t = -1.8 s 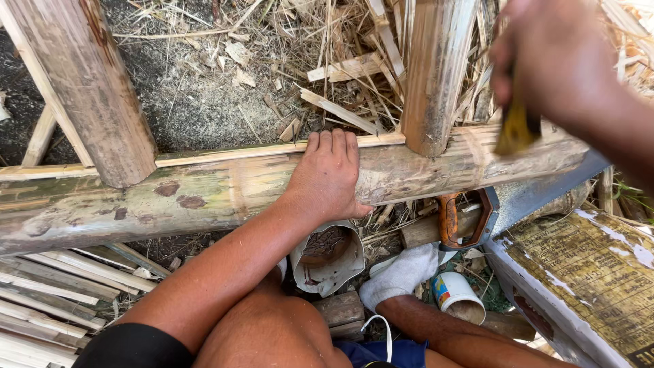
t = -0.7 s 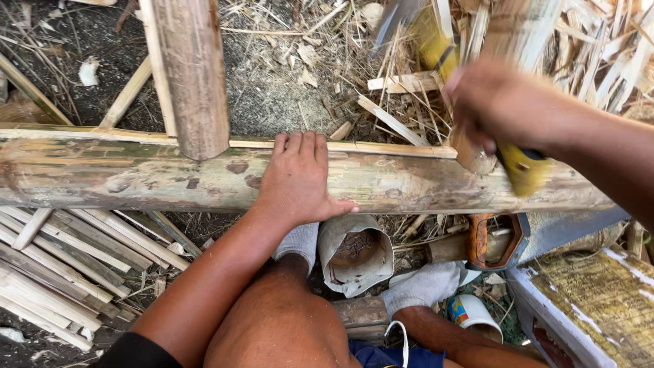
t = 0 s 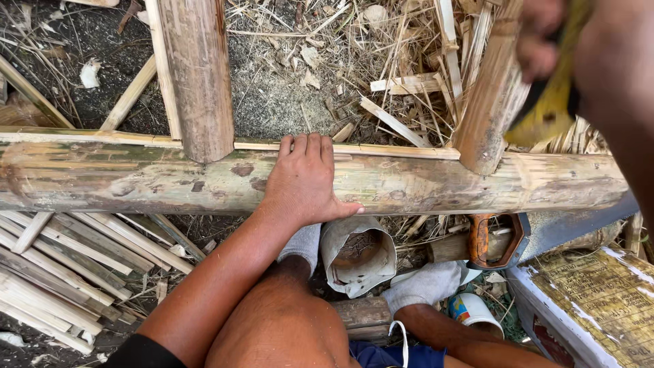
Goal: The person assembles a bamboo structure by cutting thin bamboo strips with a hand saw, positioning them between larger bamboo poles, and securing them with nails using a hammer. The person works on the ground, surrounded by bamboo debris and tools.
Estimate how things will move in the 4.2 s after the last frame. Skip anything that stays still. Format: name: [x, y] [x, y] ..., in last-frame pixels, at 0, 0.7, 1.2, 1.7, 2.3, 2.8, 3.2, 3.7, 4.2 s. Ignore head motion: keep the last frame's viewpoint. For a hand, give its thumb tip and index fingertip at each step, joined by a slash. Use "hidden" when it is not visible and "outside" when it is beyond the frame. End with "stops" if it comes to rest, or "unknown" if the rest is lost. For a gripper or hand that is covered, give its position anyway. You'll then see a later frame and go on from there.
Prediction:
yellow and black claw hammer: [560, 56] [438, 140] [448, 110] [482, 82] [436, 145] [420, 155] stops
left hand: [360, 211]/[320, 140] [360, 211]/[320, 141] [362, 209]/[322, 141] [361, 211]/[323, 144] [360, 216]/[324, 147] [353, 202]/[320, 153] [355, 193]/[322, 147] [299, 191]/[298, 170] [65, 204]/[16, 191]
right hand: outside/[522, 34] [434, 142]/[449, 166] [441, 122]/[454, 152] [472, 89]/[468, 113] [432, 163]/[444, 153] [519, 234]/[520, 225] [496, 204]/[493, 196] [405, 232]/[430, 217] [149, 255]/[130, 240]

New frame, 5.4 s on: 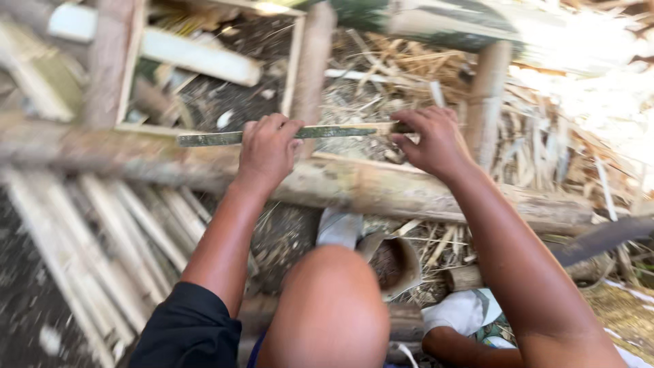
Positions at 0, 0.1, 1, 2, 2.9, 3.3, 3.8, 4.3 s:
hand saw with orange and black handle: [577, 245] [577, 245] [577, 245] [577, 245] outside outside [420, 223] [412, 217]
thin green-skinned bamboo strip: [301, 132] [340, 109] [381, 39] hidden [304, 196] [299, 183] [298, 183] [310, 185]
left hand: [299, 143]/[301, 126] [333, 115]/[339, 99] [419, 51]/[425, 40] unknown
right hand: [397, 139]/[396, 120] [451, 112]/[453, 98] [533, 77]/[540, 77] [554, 109]/[567, 99] [608, 348]/[615, 361] [630, 367]/outside [423, 316]/[421, 315] [408, 300]/[409, 309]

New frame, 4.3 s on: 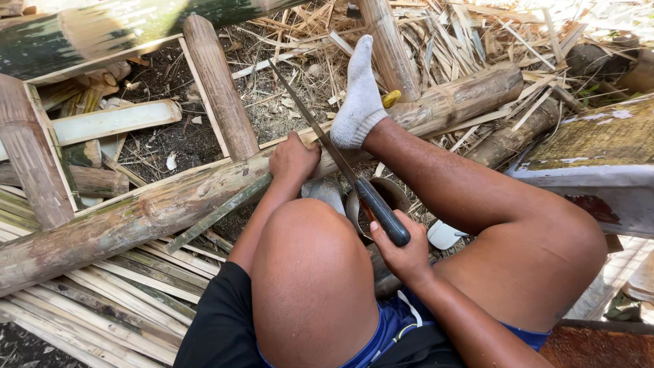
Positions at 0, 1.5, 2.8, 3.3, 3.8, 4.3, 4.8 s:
hand saw with orange and black handle: [335, 153] [316, 120] [318, 122] [376, 202] [342, 159] [384, 204] [375, 205]
right hand: [374, 223]/[380, 230] [349, 179]/[356, 187] [354, 175]/[359, 185] [444, 287]/[444, 289] [381, 218]/[385, 220] [441, 282]/[440, 272] [420, 256]/[430, 267]

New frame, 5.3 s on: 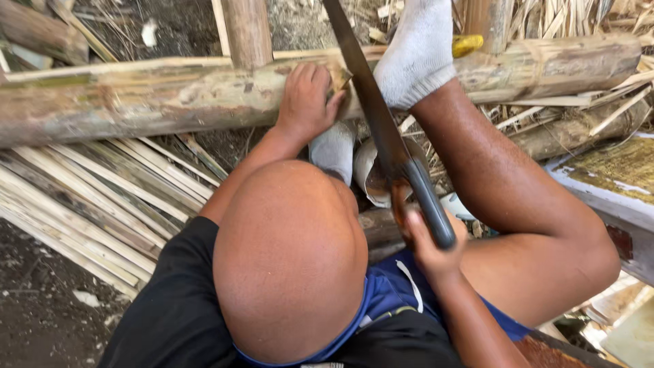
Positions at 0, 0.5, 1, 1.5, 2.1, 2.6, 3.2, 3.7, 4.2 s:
hand saw with orange and black handle: [380, 118] [401, 137] [392, 141] [384, 161] [398, 170] [397, 144] [396, 156] [368, 93] [348, 55]
thin green-skinned bamboo strip: [296, 87] [279, 110] [288, 106] [282, 107] [299, 103] [294, 100] [287, 101] [289, 103] [284, 105]
left hand: [342, 93]/[327, 80] [332, 97]/[339, 74] [341, 91]/[343, 81] [334, 89]/[342, 82] [344, 93]/[348, 79] [347, 91]/[348, 77] [346, 91]/[347, 78] [344, 89]/[345, 78] [339, 93]/[336, 81]
right hand: [412, 209]/[416, 207] [436, 250]/[435, 248] [420, 243]/[423, 235] [401, 252]/[407, 255] [447, 288]/[449, 275] [434, 245]/[437, 246] [435, 261]/[439, 263] [398, 182]/[403, 190] [378, 135]/[383, 144]

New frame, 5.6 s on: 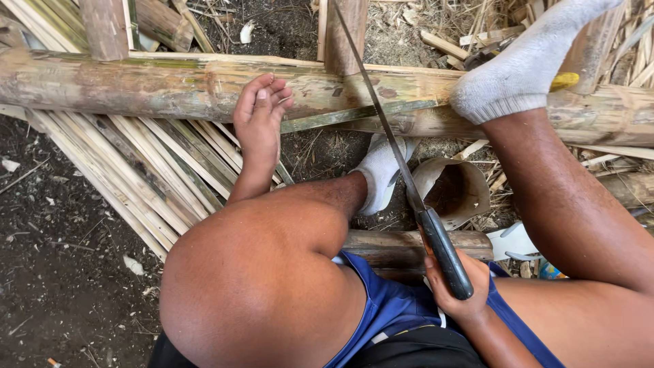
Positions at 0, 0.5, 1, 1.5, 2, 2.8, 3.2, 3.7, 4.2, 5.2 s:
hand saw with orange and black handle: [396, 153] [388, 148] [411, 152] [465, 152] [459, 158] [466, 186] [457, 149] [472, 99] [498, 117] [448, 137]
thin green-skinned bamboo strip: [373, 110] [361, 113] [380, 101] [429, 96] [430, 99] [425, 95] [422, 93] [417, 97] [431, 99] [471, 95]
left hand: [269, 91]/[275, 77] [343, 124]/[354, 113] [362, 113]/[381, 103] [412, 99]/[427, 95] [409, 106]/[426, 99] [415, 106]/[422, 96] [413, 102]/[416, 84] [401, 106]/[409, 85] [390, 108]/[391, 95] [407, 107]/[419, 96]
right hand: [432, 263]/[432, 251] [426, 260]/[428, 250] [432, 254]/[437, 254] [477, 258]/[480, 257] [481, 249]/[485, 252] [499, 299]/[497, 288] [487, 266]/[486, 259] [484, 210]/[483, 212] [509, 248]/[507, 255] [463, 243]/[467, 241]

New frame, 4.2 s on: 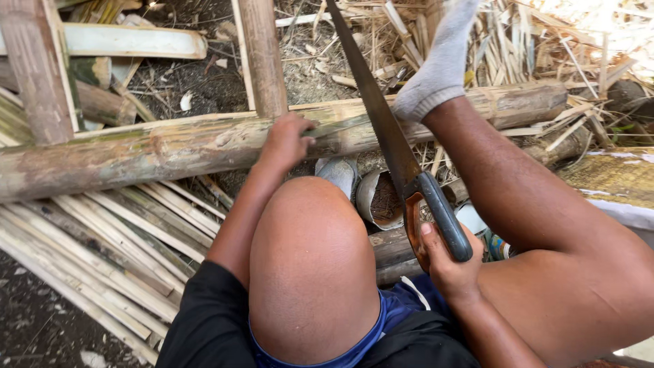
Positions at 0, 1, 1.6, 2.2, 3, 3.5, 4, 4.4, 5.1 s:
hand saw with orange and black handle: [386, 128] [353, 156] [362, 162] [352, 132] [344, 124] [480, 184] [636, 120] [521, 125] [509, 145]
thin green-skinned bamboo strip: [342, 125] [370, 117] [367, 114] [366, 116] [375, 113] [364, 121] [384, 106] [391, 127] [371, 126]
left hand: [312, 139]/[310, 128] [325, 135]/[331, 124] [327, 132]/[328, 126] [325, 131]/[324, 125] [330, 128]/[329, 123] [326, 130]/[323, 120] [324, 132]/[322, 117] [326, 144]/[325, 132] [299, 139]/[300, 127]
right hand: [425, 228]/[426, 235] [392, 235]/[396, 232] [399, 237]/[398, 226] [387, 206]/[394, 214] [390, 214]/[391, 212] [550, 367]/[540, 363] outside [506, 146]/[518, 146] [390, 205]/[390, 205]

